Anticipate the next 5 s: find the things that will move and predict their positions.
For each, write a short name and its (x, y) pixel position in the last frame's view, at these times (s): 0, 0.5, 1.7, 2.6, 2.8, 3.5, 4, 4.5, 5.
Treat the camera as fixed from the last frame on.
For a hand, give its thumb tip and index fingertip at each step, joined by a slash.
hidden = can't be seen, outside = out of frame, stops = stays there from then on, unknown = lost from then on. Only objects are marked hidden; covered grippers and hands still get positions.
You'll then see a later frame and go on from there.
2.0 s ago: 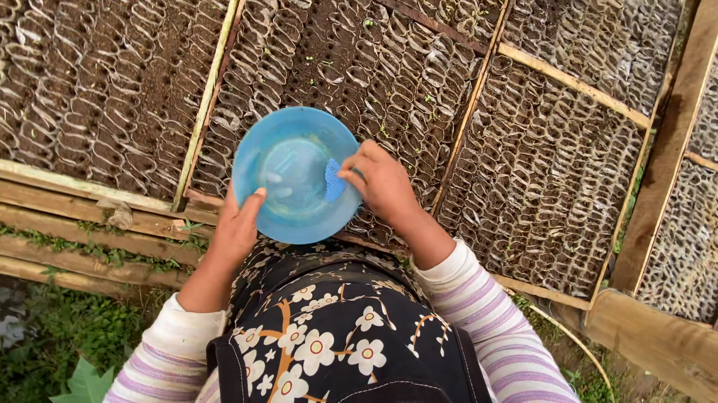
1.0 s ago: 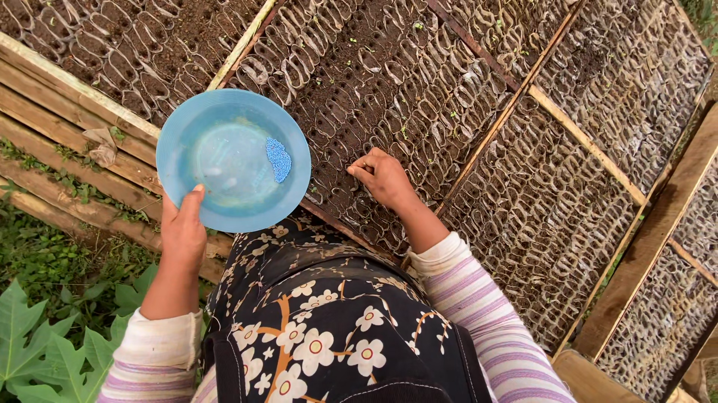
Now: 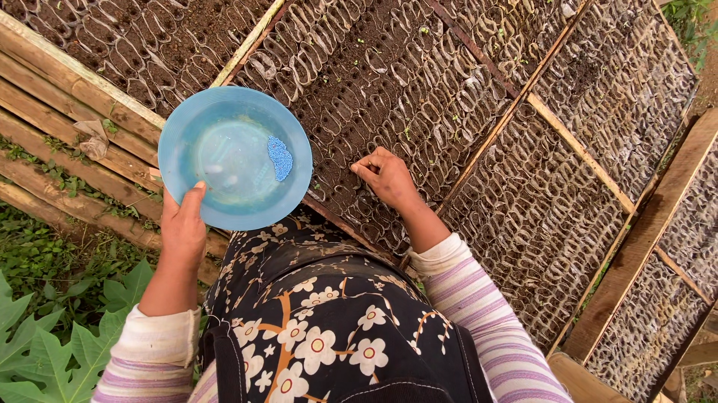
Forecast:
blue plastic bowl of seeds: (236, 158) (236, 159) (236, 171) (287, 187) (287, 186) (208, 172) (212, 178) stops
left hand: (205, 186)/(178, 162) (204, 188)/(176, 165) (204, 200)/(181, 175) (251, 204)/(245, 179) (251, 204)/(246, 179) (179, 209)/(160, 185) (185, 213)/(157, 187) (181, 211)/(150, 188) (181, 210)/(148, 188)
right hand: (356, 168)/(357, 168) (347, 181)/(352, 182) (345, 182)/(350, 189) (322, 186)/(323, 180) (321, 185)/(327, 179) (344, 194)/(348, 199) (333, 192)/(341, 199) (333, 192)/(342, 200) (326, 197)/(339, 206)

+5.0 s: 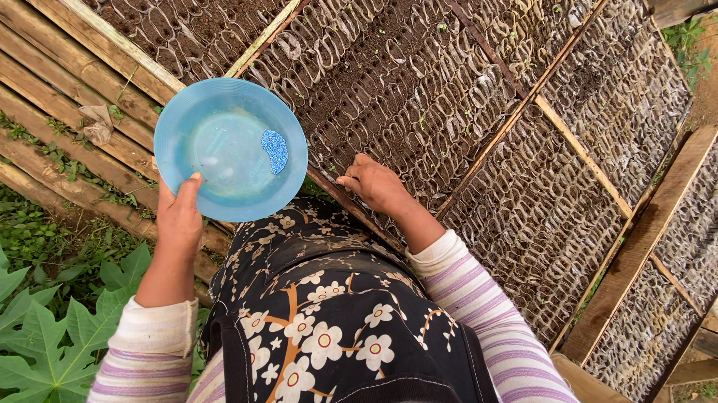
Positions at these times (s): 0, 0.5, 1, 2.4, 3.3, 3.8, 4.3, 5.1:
blue plastic bowl of seeds: (231, 150) (229, 153) (240, 155) (262, 158) stops
left hand: (201, 178)/(168, 154) (197, 180)/(164, 156) (211, 182)/(182, 157) (231, 182)/(208, 158) (232, 183)/(207, 160) (234, 182)/(208, 158) (233, 183)/(212, 161) (232, 185)/(214, 161)
right hand: (340, 179)/(352, 190) (353, 172)/(362, 187) (381, 214)/(382, 212) (414, 190)/(402, 200) (386, 204)/(379, 210) (378, 205)/(373, 210) (390, 201)/(385, 207) (370, 207)/(377, 220)

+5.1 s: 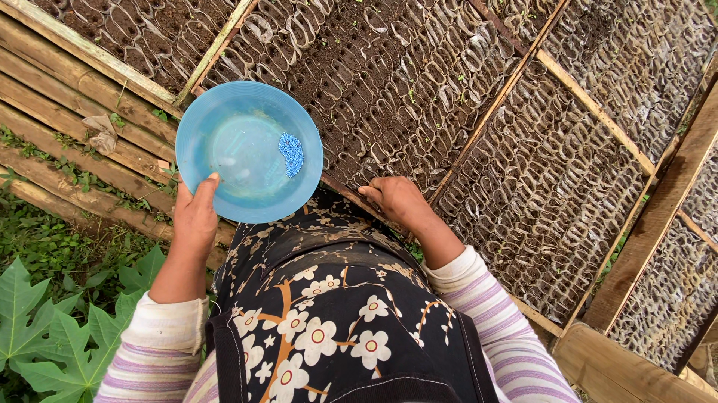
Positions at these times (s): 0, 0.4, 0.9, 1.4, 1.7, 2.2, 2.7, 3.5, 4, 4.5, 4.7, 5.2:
blue plastic bowl of seeds: (249, 151) (288, 162) (316, 167) (274, 148) (263, 147) (266, 148) (268, 150) (319, 162) (319, 160) (276, 144) stops
left hand: (218, 182)/(198, 160) (248, 186)/(244, 169) (281, 184)/(277, 160) (233, 176)/(231, 162) (231, 177)/(221, 157) (234, 179)/(217, 155) (235, 178)/(219, 154) (285, 175)/(282, 154) (282, 176)/(282, 156) (243, 170)/(232, 149) (242, 169)/(229, 146) (236, 169)/(218, 144)
right hand: (363, 191)/(373, 203) (352, 171)/(349, 166) (349, 176)/(356, 180) (385, 172)/(386, 172) (373, 187)/(374, 183) (378, 180)/(377, 178) (382, 177)/(380, 174) (352, 174)/(352, 171) (359, 168)/(360, 164) (385, 175)/(387, 170) (386, 168)/(386, 165) (391, 165)/(390, 164)

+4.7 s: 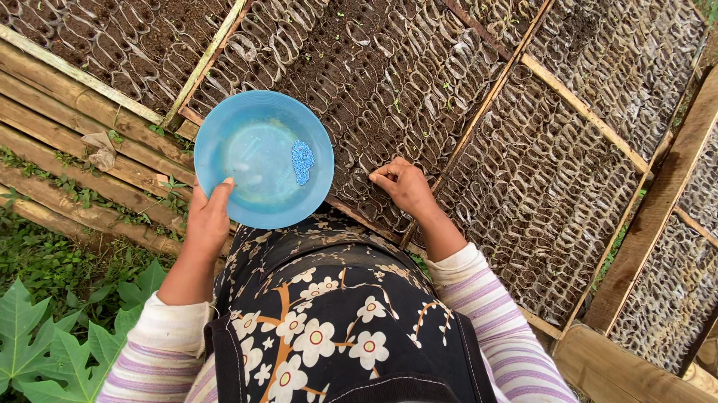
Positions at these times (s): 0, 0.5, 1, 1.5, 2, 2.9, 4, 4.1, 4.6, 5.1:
blue plastic bowl of seeds: (264, 159) (261, 158) (258, 158) (257, 160) (258, 160) (260, 159) (304, 164) stops
left hand: (231, 186)/(218, 164) (225, 186)/(208, 162) (222, 185)/(207, 161) (222, 185)/(207, 161) (223, 185)/(210, 162) (224, 183)/(213, 160) (269, 180)/(263, 156) (271, 181)/(261, 155) (262, 188)/(261, 172) (266, 185)/(261, 164)
right hand: (376, 178)/(376, 175) (380, 174)/(380, 173) (380, 168)/(383, 176) (388, 159)/(389, 167) (381, 158)/(386, 171) (395, 149)/(398, 153) (336, 174)/(340, 168) (338, 172)/(341, 171) (329, 192)/(338, 190) (345, 180)/(351, 179)

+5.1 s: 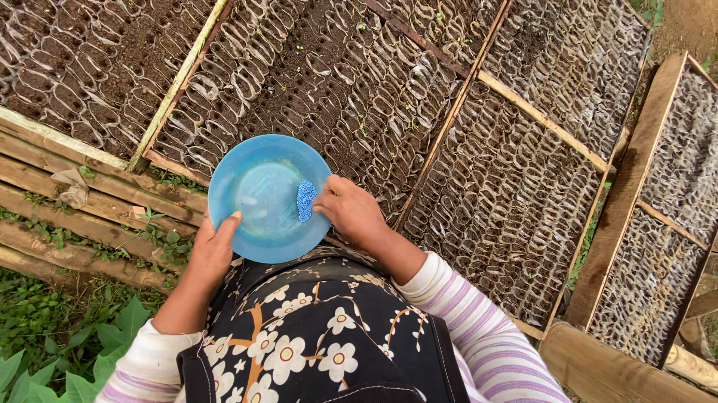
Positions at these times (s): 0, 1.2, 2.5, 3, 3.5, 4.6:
blue plastic bowl of seeds: (271, 198) (280, 191) (251, 181) (253, 180) (281, 186) (284, 191)
left hand: (235, 220)/(229, 199) (245, 214)/(241, 196) (216, 210)/(206, 188) (217, 209)/(207, 190) (247, 206)/(244, 188) (251, 209)/(245, 189)
right hand: (313, 209)/(320, 206) (340, 182)/(338, 179) (368, 163)/(367, 159) (370, 163)/(368, 159) (321, 193)/(322, 186) (319, 198)/(322, 196)

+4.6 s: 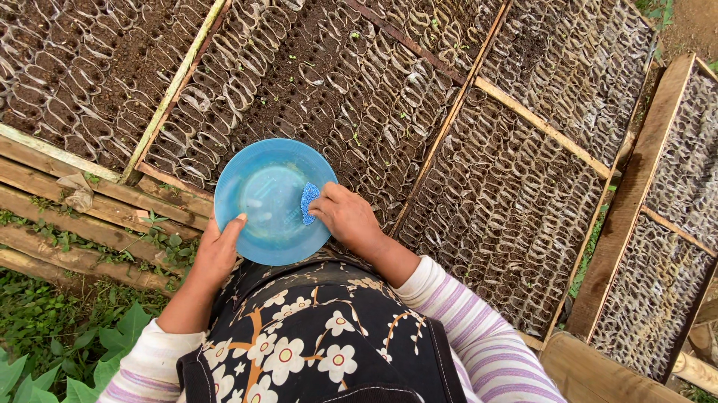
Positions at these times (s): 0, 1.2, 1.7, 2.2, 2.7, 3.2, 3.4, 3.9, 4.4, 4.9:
blue plastic bowl of seeds: (277, 201) (264, 190) (263, 190) (265, 191) (267, 192) (280, 192) (287, 190) (293, 193) (289, 178) (285, 176)
left hand: (243, 220)/(238, 200) (229, 213)/(215, 191) (229, 212)/(216, 190) (231, 213)/(218, 192) (231, 214)/(221, 193) (248, 209)/(246, 190) (254, 206)/(254, 189) (259, 209)/(252, 185) (257, 196)/(247, 175) (254, 195)/(239, 173)
right hand: (311, 210)/(315, 208) (368, 160)/(369, 161) (368, 155)/(369, 156) (369, 152)/(369, 150) (370, 146)/(369, 143) (323, 199)/(325, 193) (319, 197)/(323, 190) (323, 196)/(326, 194) (380, 145)/(380, 142) (376, 135)/(376, 135)

